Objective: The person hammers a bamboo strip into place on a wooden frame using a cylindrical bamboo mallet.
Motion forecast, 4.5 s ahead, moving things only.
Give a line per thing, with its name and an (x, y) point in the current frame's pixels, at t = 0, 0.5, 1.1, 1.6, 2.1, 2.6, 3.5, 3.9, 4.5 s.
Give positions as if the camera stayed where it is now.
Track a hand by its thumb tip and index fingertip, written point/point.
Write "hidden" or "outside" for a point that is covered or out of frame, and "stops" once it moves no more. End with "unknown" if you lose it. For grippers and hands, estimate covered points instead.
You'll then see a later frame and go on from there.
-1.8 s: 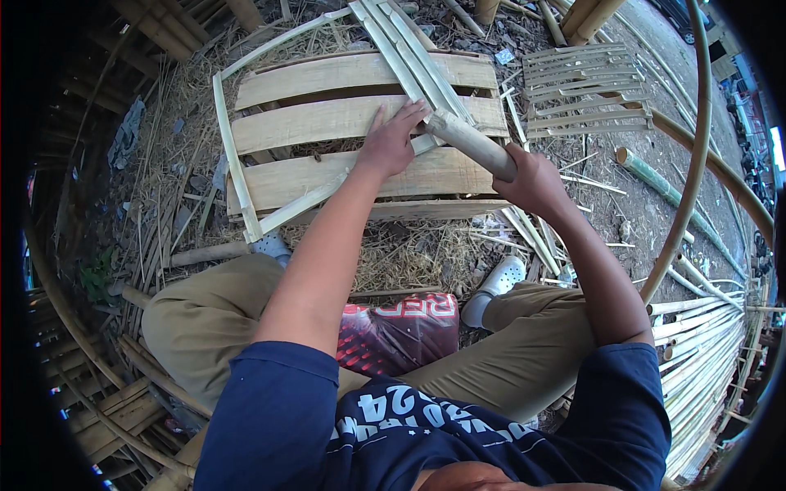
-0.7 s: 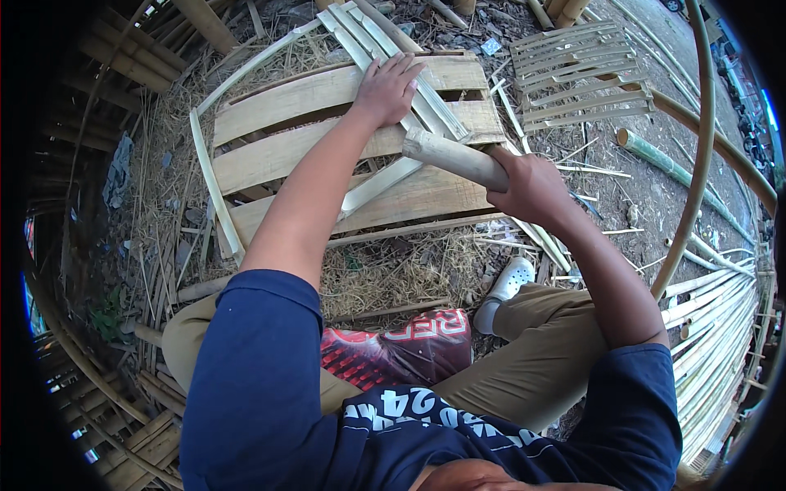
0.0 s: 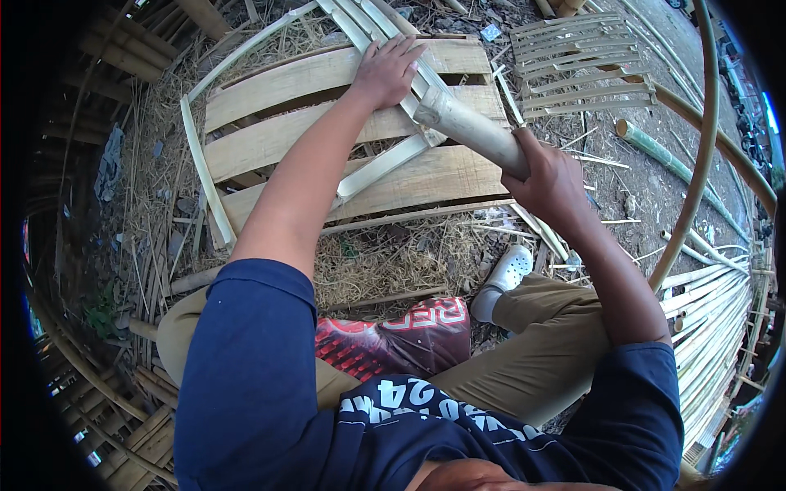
cylindrical bamboo mallet: (475, 133) (463, 133) (468, 144) (476, 129) (459, 148) (460, 153) (458, 152) (448, 158) (448, 154)
right hand: (510, 172)/(513, 142) (503, 176)/(506, 144) (514, 167)/(512, 148) (518, 156)/(515, 137) (508, 177)/(503, 139) (503, 181)/(499, 148) (501, 171)/(498, 143) (502, 166)/(500, 150) (506, 161)/(502, 148)

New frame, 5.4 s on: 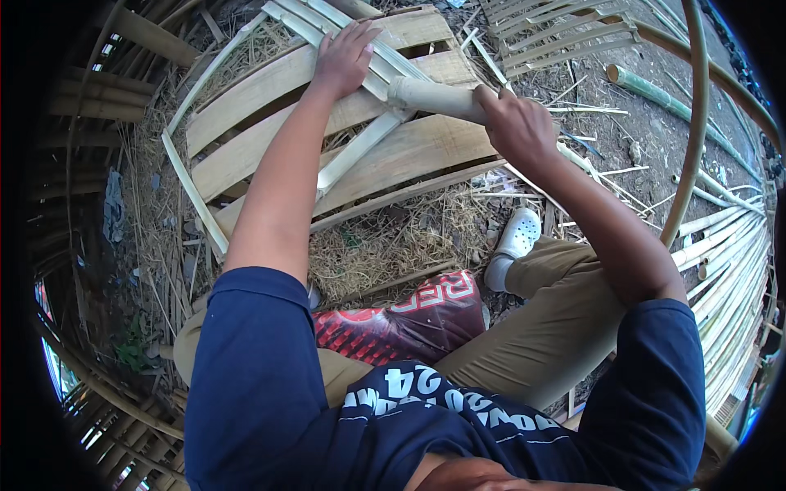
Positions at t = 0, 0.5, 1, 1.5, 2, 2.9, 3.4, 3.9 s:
cylindrical bamboo mallet: (442, 101) (432, 124) (428, 114) (420, 121) (437, 121) (431, 129) (423, 139) (434, 117)
right hand: (488, 114)/(481, 101) (483, 127)/(478, 115) (479, 130)/(471, 108) (479, 129)/(474, 108) (482, 137)/(473, 105) (485, 134)/(470, 112) (477, 130)/(469, 114) (484, 122)/(478, 109)

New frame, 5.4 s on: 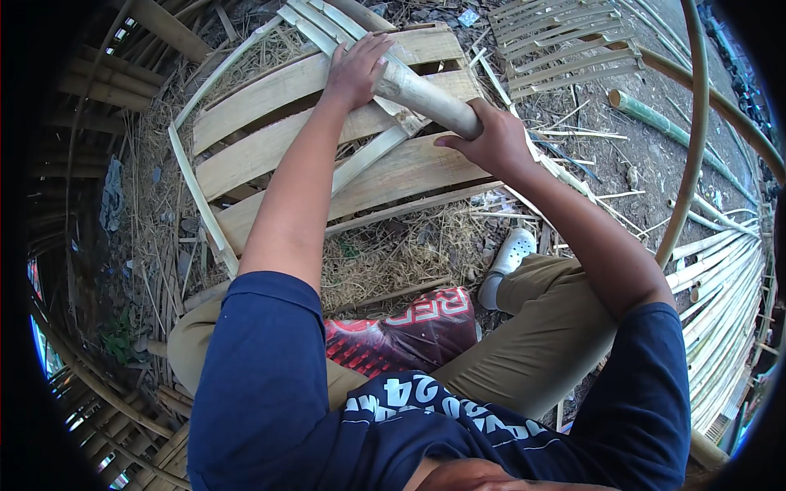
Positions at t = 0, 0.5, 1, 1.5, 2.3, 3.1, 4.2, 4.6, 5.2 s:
cylindrical bamboo mallet: (430, 101) (389, 101) (389, 98) (444, 191) (439, 125) (453, 151) (456, 158) (453, 184) (449, 170)
right hand: (439, 148)/(465, 116) (406, 143)/(424, 93) (403, 138)/(422, 96) (487, 179)/(475, 157) (481, 158)/(479, 132) (476, 192)/(485, 172) (461, 201)/(478, 190) (461, 202)/(477, 193) (450, 202)/(466, 192)

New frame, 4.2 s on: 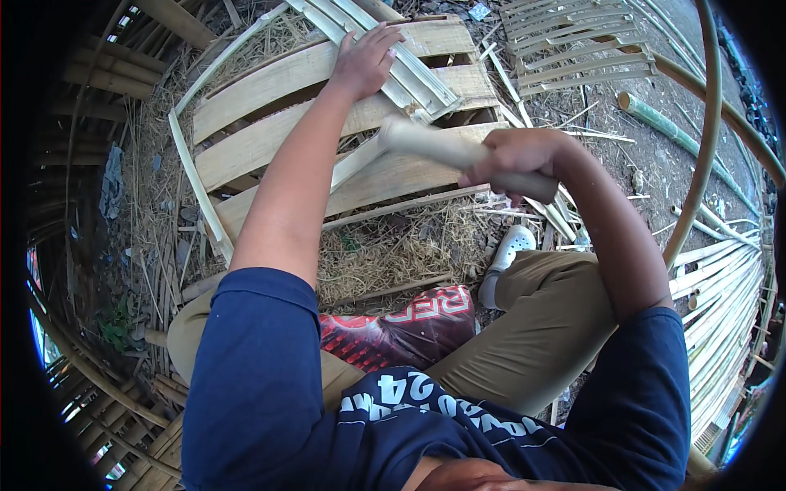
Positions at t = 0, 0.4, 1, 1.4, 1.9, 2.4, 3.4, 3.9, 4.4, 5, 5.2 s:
cylindrical bamboo mallet: (464, 156) (460, 182) (457, 167) (467, 156) (463, 156) (462, 156) (455, 168) (452, 185) (497, 107) (514, 133) (513, 142)
right hand: (468, 201)/(485, 189) (468, 201)/(484, 192) (457, 201)/(473, 190) (459, 192)/(478, 187) (450, 189)/(472, 189) (446, 187)/(466, 191) (450, 194)/(472, 193) (450, 197)/(468, 198) (477, 120)/(496, 130) (496, 152)/(511, 154) (493, 166)/(512, 163)

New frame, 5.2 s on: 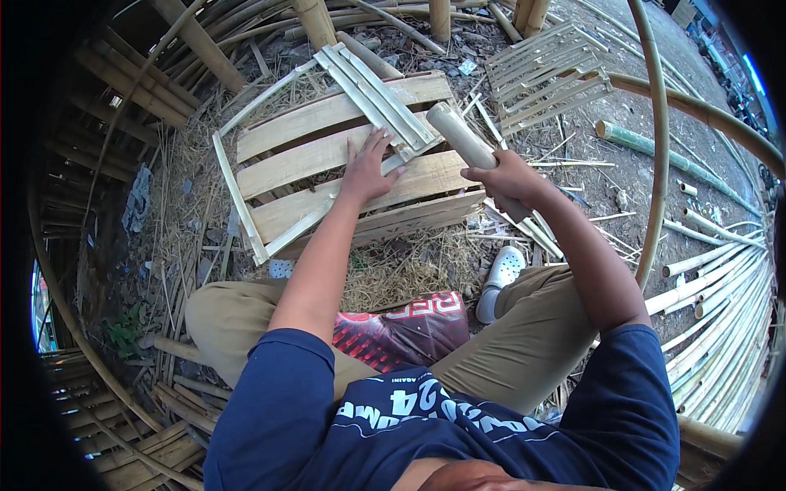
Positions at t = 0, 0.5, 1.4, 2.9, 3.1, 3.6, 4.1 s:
cylindrical bamboo mallet: (478, 157) (442, 163) (446, 161) (433, 164) (430, 166) (426, 177) (437, 165)
left hand: (397, 168)/(390, 134) (378, 158)/(394, 134) (375, 115)/(389, 113) (397, 96)/(404, 84) (397, 97)/(404, 84) unknown
right hand: (462, 174)/(481, 175) (464, 200)/(476, 185) (466, 195)/(478, 181) (458, 193)/(466, 174) (458, 192)/(465, 173) (462, 195)/(465, 176) (464, 192)/(469, 171)

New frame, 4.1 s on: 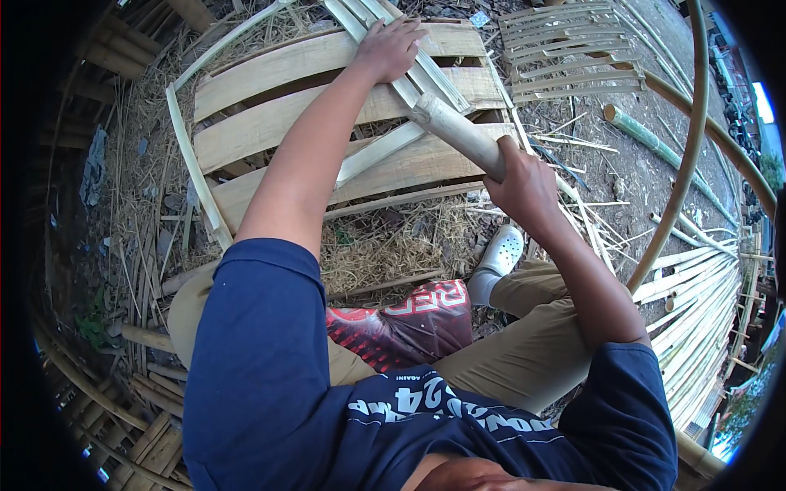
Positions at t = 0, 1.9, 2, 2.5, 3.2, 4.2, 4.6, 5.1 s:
cylindrical bamboo mallet: (462, 137) (461, 122) (476, 116) (459, 135) (463, 135) (477, 139) (463, 135) (454, 179)

